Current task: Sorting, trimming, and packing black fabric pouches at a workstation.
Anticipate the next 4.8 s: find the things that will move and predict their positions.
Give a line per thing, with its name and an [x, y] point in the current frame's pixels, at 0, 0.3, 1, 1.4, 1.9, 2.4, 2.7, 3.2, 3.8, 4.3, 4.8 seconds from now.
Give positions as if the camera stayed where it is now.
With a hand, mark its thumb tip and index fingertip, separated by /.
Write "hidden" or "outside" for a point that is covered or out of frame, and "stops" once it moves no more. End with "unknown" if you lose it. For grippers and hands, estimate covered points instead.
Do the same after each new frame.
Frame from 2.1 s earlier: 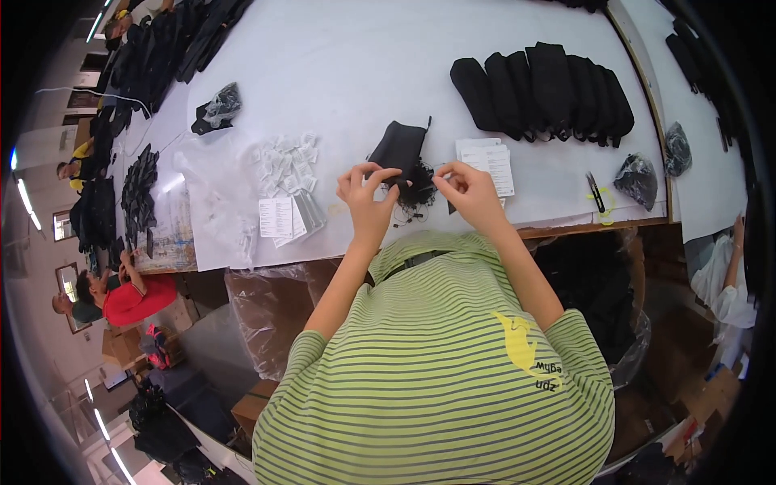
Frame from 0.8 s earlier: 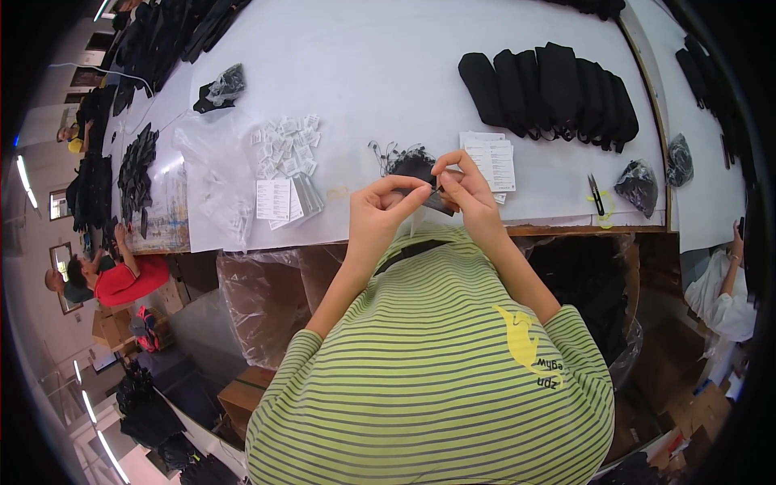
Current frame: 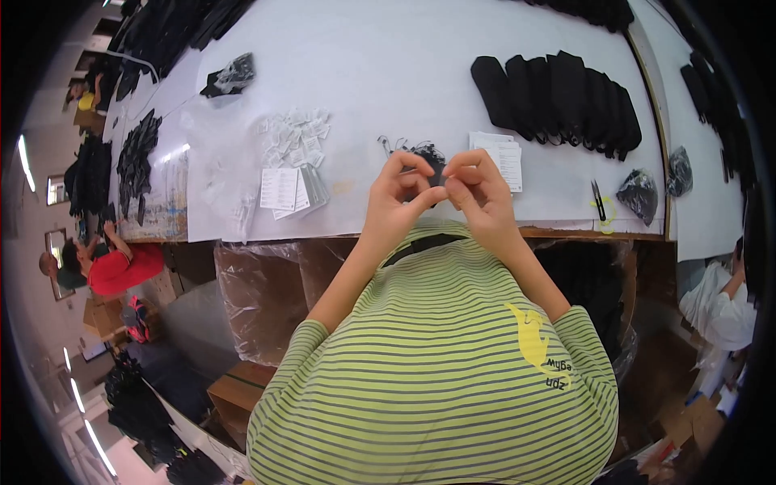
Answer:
black fabric pouch: hidden hidden [338, 244] [274, 248] [269, 257] [299, 260] [373, 257] [411, 235] [414, 166] [378, 177] [440, 223]
black hang tag with string: [413, 173] [389, 159] [251, 224] [229, 165] [236, 176] [319, 177] [404, 175] [451, 182] [479, 188] [538, 146] [497, 138]
left hand: [442, 186]/[432, 180] [409, 205]/[406, 174] [330, 251]/[332, 219] [275, 268]/[281, 249] [265, 269]/[269, 253] [280, 262]/[281, 244] [348, 259]/[347, 243] [385, 244]/[387, 241] [388, 179]/[383, 167] [375, 196]/[370, 186] [431, 246]/[426, 234]
right hand: [449, 181]/[452, 172] [442, 192]/[458, 181] [186, 191]/[195, 155] [178, 133]/[173, 110] [197, 156]/[191, 99] [385, 189]/[404, 130] [518, 212]/[534, 170] [539, 158]/[528, 145] [464, 174]/[459, 160] [533, 148]/[528, 146] [504, 133]/[492, 149]

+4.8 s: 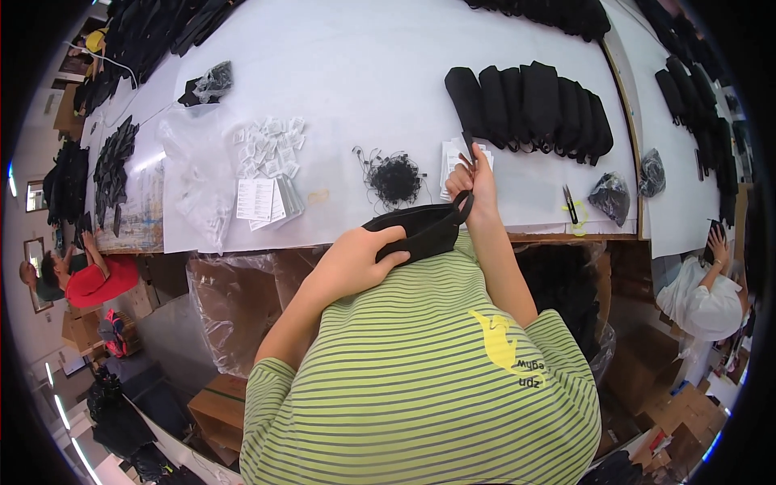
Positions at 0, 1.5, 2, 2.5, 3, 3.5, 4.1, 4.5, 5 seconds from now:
black fabric pouch: [415, 232] [389, 225] [398, 191] [364, 154] [392, 173] [368, 163] [367, 139] [419, 131] [421, 126]
left hand: [406, 254]/[400, 243] [341, 143]/[339, 139] [316, 120]/[311, 118] [351, 165]/[342, 142] [395, 184]/[395, 169] [367, 162]/[380, 157] [355, 143]/[347, 131] [423, 376]/[461, 350] outside
right hand: [476, 143]/[464, 159] [416, 239]/[426, 222] [429, 211]/[438, 201] [403, 181]/[407, 172] [420, 137]/[409, 127] [399, 176]/[405, 168] [401, 188]/[405, 158] [441, 168]/[444, 147] [459, 170]/[445, 148]

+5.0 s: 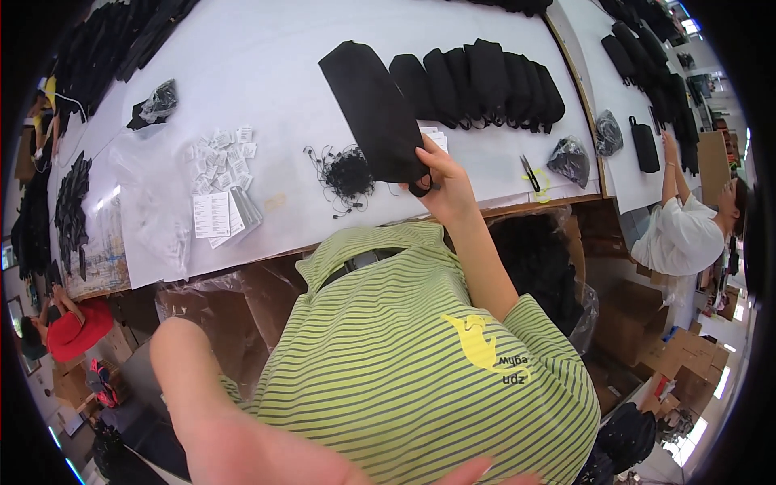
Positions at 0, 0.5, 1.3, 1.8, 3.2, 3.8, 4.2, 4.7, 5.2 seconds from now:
black fabric pouch: [373, 113] [376, 127] [345, 136] [309, 95] [305, 61] [307, 108] [322, 105] [326, 106] [325, 99]
black fabric pouch: [411, 85] [411, 85] [411, 85] [412, 78] [345, 80] [361, 90] [346, 108] [347, 98] [346, 101]
left hand: outside [306, 142]/[268, 93] [336, 133]/[334, 125] [332, 92]/[308, 69] [308, 78]/[301, 70] [304, 100]/[286, 97] [334, 109]/[310, 105] [329, 99]/[320, 104] [349, 101]/[319, 103]
right hand: [418, 151]/[401, 132] [404, 162]/[389, 154] [374, 170]/[367, 164] [421, 108]/[424, 72] [380, 87]/[388, 59] [374, 95]/[359, 103] [359, 105]/[362, 107] [345, 117]/[357, 93] [435, 114]/[446, 84]

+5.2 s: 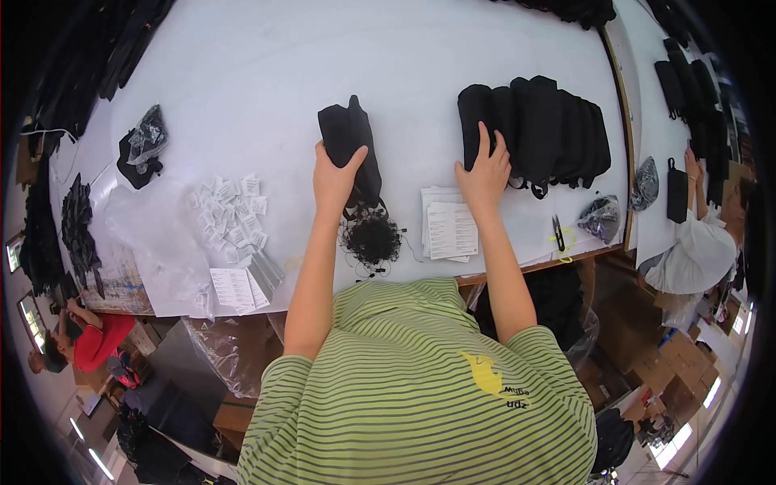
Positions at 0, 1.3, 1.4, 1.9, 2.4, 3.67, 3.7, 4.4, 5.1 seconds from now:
black fabric pouch: [337, 143] [333, 142] [333, 143] [335, 143] [343, 142] [317, 160] stops
black fabric pouch: [475, 127] [379, 139] [377, 138] [375, 137] [383, 136] stops
black fabric pouch: [537, 125] [524, 118] [525, 116] [400, 130] [409, 136] [414, 125] stops
black fabric pouch: [503, 126] [503, 126] [503, 126] [503, 126] [493, 126] [435, 128] stops
black fabric pouch: hidden hidden hidden [515, 121] [515, 121] [499, 110] [500, 110] [455, 130] [458, 132]
left hand: [366, 149]/[330, 141] [382, 149]/[320, 115] [381, 150]/[319, 116] [393, 145]/[330, 112] [410, 145]/[342, 111] [437, 152]/[445, 122] [438, 152]/[445, 121] [435, 150]/[440, 116] [447, 149]/[456, 122]
right hand: [465, 160]/[483, 127] [503, 148]/[540, 116] [498, 145]/[542, 115] [403, 163]/[404, 123] [493, 148]/[494, 117] [469, 130]/[486, 113] [479, 127]/[500, 111] [465, 144]/[472, 133] [500, 131]/[518, 111]

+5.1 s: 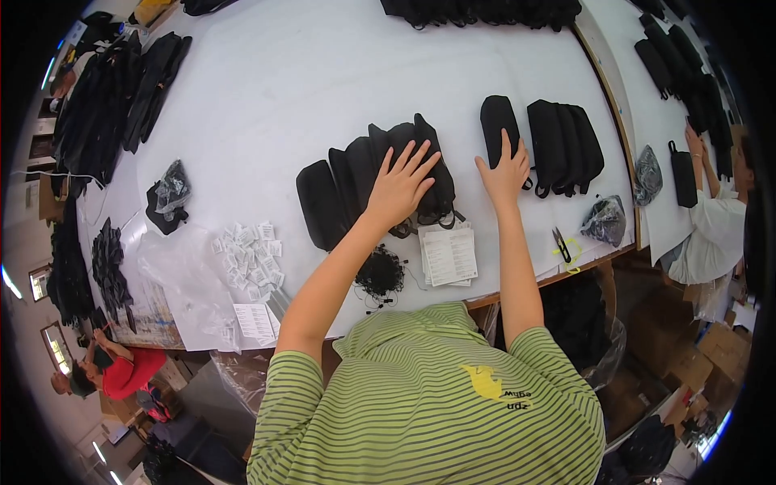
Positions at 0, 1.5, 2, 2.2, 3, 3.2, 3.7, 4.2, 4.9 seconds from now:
black fabric pouch: [432, 164] [417, 156] stops
black fabric pouch: [501, 133] [447, 156] [436, 152] stops
black fabric pouch: [546, 143] [476, 153] [457, 152] [456, 151] [455, 148] [446, 148] stops
black fabric pouch: [569, 147] [569, 147] [569, 147] [559, 141] [474, 152] [464, 153] stops
black fabric pouch: [588, 144] [588, 144] [588, 144] [588, 144] [588, 144] [588, 144] [588, 144] [588, 144] [551, 131]
left hand: [434, 181]/[438, 154] [451, 182]/[455, 158] [464, 174]/[469, 145] unknown
right hand: [487, 154]/[500, 131] [491, 152]/[488, 138] [474, 152]/[473, 137] [550, 151]/[568, 126] [486, 152]/[483, 139] [474, 159]/[469, 143] [521, 112]/[514, 97] [505, 101]/[497, 89] [562, 136]/[569, 122]

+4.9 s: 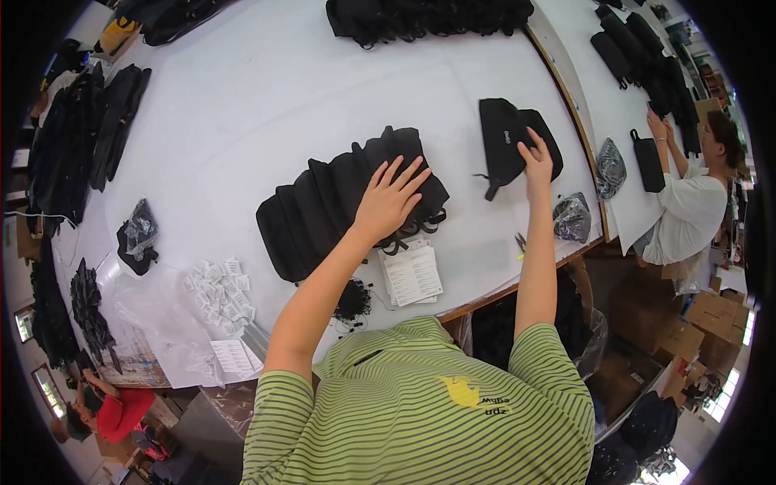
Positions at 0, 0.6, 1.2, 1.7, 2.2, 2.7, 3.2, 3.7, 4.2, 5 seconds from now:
black fabric pouch: [280, 239] [284, 237] [291, 233] [301, 220] [287, 231] [283, 230] [269, 212] [275, 211] [224, 256] [280, 441]
black fabric pouch: [298, 228] [298, 228] [300, 228] [310, 219] [300, 228] [301, 228] [284, 214] [286, 211] [228, 261] [273, 444]
black fabric pouch: [316, 212] [316, 212] [314, 222] [316, 214] [316, 223] [315, 223] [296, 213] [295, 210] [230, 264] [268, 445]
black fabric pouch: [330, 200] [330, 200] [326, 213] [329, 209] [329, 214] [330, 213] [308, 206] [305, 205] [234, 260] [263, 445]
black fabric pouch: [349, 190] [349, 190] [344, 210] [345, 208] [346, 210] [347, 210] [320, 206] [318, 205] [243, 263] [258, 444]
black fabric pouch: [365, 182] [365, 182] [360, 201] [358, 201] [361, 202] [363, 202] [332, 200] [330, 200] [251, 258] [254, 442]
black fabric pouch: [382, 177] [382, 177] [379, 192] [375, 193] [378, 195] [381, 194] [349, 195] [347, 195] [273, 245] [253, 435]
black fabric pouch: [396, 170] [396, 170] [398, 182] [393, 182] [396, 184] [398, 184] [366, 187] [364, 187] [294, 226] [251, 427]
black fabric pouch: [417, 172] [425, 170] [431, 167] [424, 167] [425, 169] [426, 169] [394, 174] [395, 174] [356, 175] [262, 387]
black fabric pouch: [504, 143] [415, 164] [391, 182] [389, 184] [404, 185] [404, 186] [381, 181] [374, 187] [264, 280] [235, 442]
left hand: [420, 195]/[429, 170] [275, 240]/[264, 236] [314, 224]/[296, 221] [354, 207]/[311, 199] [304, 227]/[277, 199] [296, 219]/[285, 212] [301, 203]/[277, 201] [299, 204]/[291, 204] [251, 252]/[250, 234] [277, 433]/[279, 428]
right hand: [519, 144]/[526, 128] [443, 148]/[435, 146] [437, 156]/[434, 149] [423, 167]/[425, 155] [425, 167]/[427, 155] [424, 167]/[428, 154] [392, 175]/[398, 163] [376, 183]/[390, 170] [325, 211]/[340, 188] [264, 411]/[263, 395]

